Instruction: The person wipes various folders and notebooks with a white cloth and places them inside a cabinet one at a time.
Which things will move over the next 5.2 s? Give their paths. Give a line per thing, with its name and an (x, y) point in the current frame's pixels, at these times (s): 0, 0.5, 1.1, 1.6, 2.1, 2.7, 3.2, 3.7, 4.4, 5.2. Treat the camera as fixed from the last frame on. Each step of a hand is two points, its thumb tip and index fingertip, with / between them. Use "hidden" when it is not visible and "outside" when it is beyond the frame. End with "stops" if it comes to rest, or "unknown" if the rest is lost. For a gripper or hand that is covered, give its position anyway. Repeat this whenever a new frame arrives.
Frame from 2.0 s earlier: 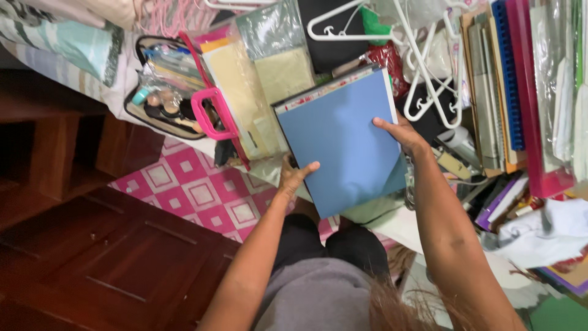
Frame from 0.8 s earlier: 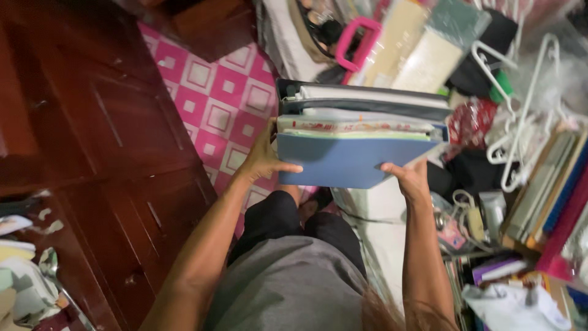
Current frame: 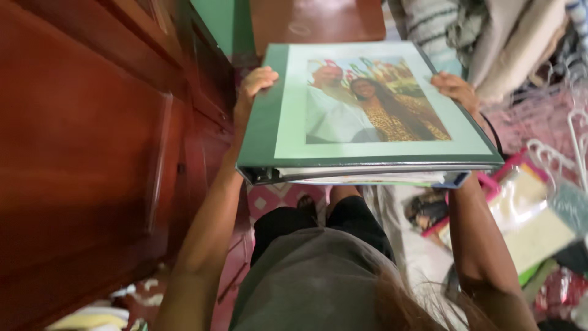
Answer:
stack of binders and folders with photo cover: (358, 110) (326, 4) (317, 11) outside outside (337, 51) stops
small wooden cabinet door: (310, 115) (310, 115) (310, 115) (310, 115) (310, 115) (310, 115) (310, 115) (311, 113) (309, 119) (283, 136)
left hand: (281, 97)/(270, 81) outside (277, 3)/outside outside outside (302, 112)/(303, 111) (327, 129)/(326, 124) (338, 123)/(336, 110) (334, 132)/(334, 124) (303, 136)/(297, 135)
right hand: (427, 110)/(441, 90) outside outside outside outside (337, 122)/(337, 118) (339, 140)/(340, 136) (343, 124)/(343, 120) (341, 139)/(336, 133) (359, 129)/(353, 130)

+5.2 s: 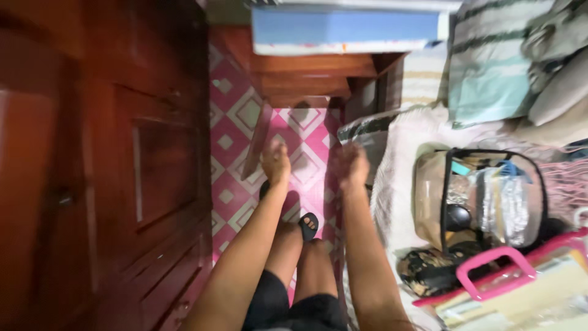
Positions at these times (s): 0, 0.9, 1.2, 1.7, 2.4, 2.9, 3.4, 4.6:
stack of binders and folders with photo cover: (349, 26) outside outside outside outside outside outside outside
left hand: (284, 145)/(276, 140) outside outside outside outside outside outside outside
right hand: (359, 145)/(350, 144) outside/(442, 16) outside/(401, 35) outside/(397, 7) outside/(395, 12) outside outside (376, 39)/(390, 10)

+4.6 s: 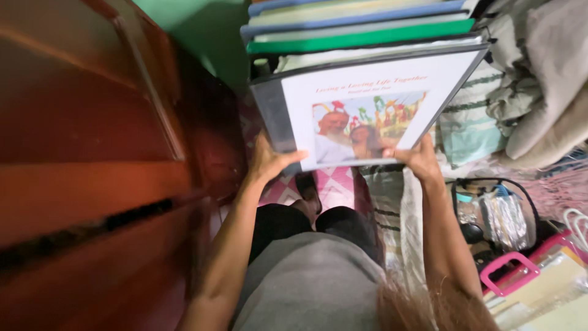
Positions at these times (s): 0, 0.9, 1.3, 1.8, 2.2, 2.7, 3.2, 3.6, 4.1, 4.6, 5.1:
stack of binders and folders with photo cover: (363, 97) (356, 234) (338, 199) (331, 170) (326, 160) stops
left hand: (306, 153)/(292, 127) (332, 258)/(326, 242) (319, 217)/(317, 216) (312, 182)/(313, 181) (309, 168)/(307, 165) (312, 167)/(294, 169) (349, 216)/(342, 213) (404, 291)/(399, 284) outside outside outside
right hand: (387, 153)/(391, 131) (379, 263)/(384, 249) (357, 220)/(368, 212) (348, 183)/(352, 177) (345, 168)/(340, 165) (339, 168)/(351, 163) (375, 232)/(380, 225) outside/(420, 319) outside outside outside

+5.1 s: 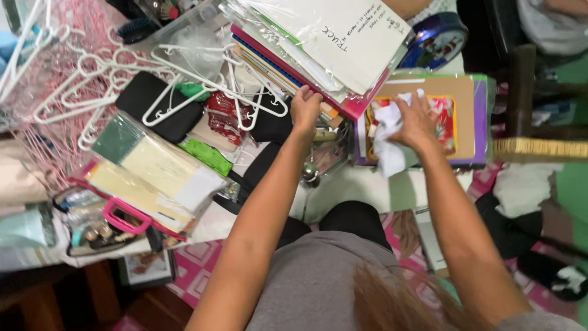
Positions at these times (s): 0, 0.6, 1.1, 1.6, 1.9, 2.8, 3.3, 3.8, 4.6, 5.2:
bundle of plastic-wrapped white envelopes: (331, 39) (331, 24) (350, 8) (336, 26) (335, 20) (323, 36) (321, 31) outside (215, 152) (143, 112)
left hand: (320, 96)/(311, 86) (315, 83)/(306, 79) (316, 84)/(305, 80) (317, 56)/(327, 53) (310, 48)/(313, 51) (324, 45)/(296, 62) (316, 34)/(292, 32) (308, 37)/outside (204, 181)/(177, 179) (156, 127)/(124, 143)
right hand: (385, 135)/(392, 98) (368, 52)/(361, 42) (386, 25)/(377, 14) (355, 67)/(354, 43) (367, 55)/(360, 49) (354, 28)/outside (354, 15)/(359, 1) (371, 3)/outside (236, 139)/(242, 123) (188, 111)/(190, 93)

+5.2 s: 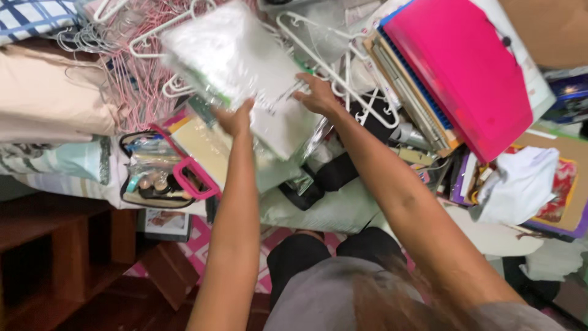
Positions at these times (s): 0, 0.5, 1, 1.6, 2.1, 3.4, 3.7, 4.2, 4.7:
white cloth: (516, 184) (516, 184) (529, 181) (493, 91) (521, 89) (541, 190) outside (571, 160) (587, 139)
bundle of plastic-wrapped white envelopes: (246, 81) (280, 77) stops
pink expanding folder: (464, 74) (464, 74) (456, 73) (444, 66) (455, 56) (490, 149) (545, 160) (539, 152) outside
left hand: (253, 100)/(213, 106) (324, 110)/(296, 91) (453, 128)/(436, 118) (447, 123)/(428, 119) (469, 109)/(444, 95) (470, 199)/(458, 175) (523, 190)/(508, 171) (491, 182)/(470, 163) (523, 203)/(518, 165)
right hand: (297, 96)/(302, 76) (358, 123)/(361, 107) (512, 197)/(529, 176) (494, 99)/(507, 80) (511, 107)/(528, 86) (553, 174)/(542, 157) outside (547, 160)/(574, 149) (566, 142)/outside

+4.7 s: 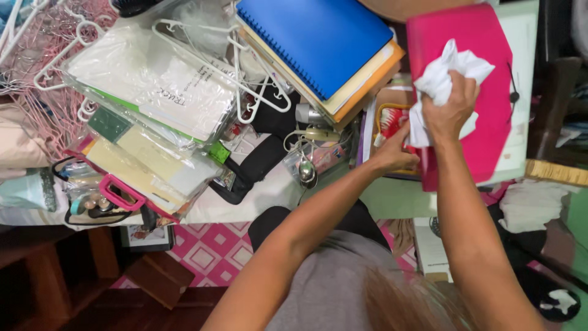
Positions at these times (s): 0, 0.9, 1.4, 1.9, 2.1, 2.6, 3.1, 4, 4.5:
white cloth: (447, 85) (449, 103) (457, 173) (416, 189) (395, 195) (255, 149) (220, 109) (301, 23) (370, 51)
pink expanding folder: (469, 97) (483, 97) (437, 104) (338, 138) (300, 144) (119, 147) (114, 97) (121, 94) (121, 94)
stack of notebooks with blue spiral cover: (317, 44) (317, 44) (317, 44) (317, 44) (317, 44) (317, 44) (317, 44) (317, 44) outside
left hand: (415, 160)/(410, 122) (444, 78)/(425, 86) (408, 107)/(394, 97) (309, 140)/(304, 124) (265, 155)/(259, 137) (105, 154)/(104, 149) (109, 116)/(118, 113) (293, 104)/(291, 105) (313, 73)/(303, 74)
right hand: (430, 92)/(452, 75) (443, 103)/(465, 85) (455, 160)/(482, 156) (423, 177)/(424, 162) (400, 183)/(399, 165) (247, 134)/(250, 119) (219, 113)/(231, 95) (292, 31)/(288, 8) (347, 62)/(363, 41)

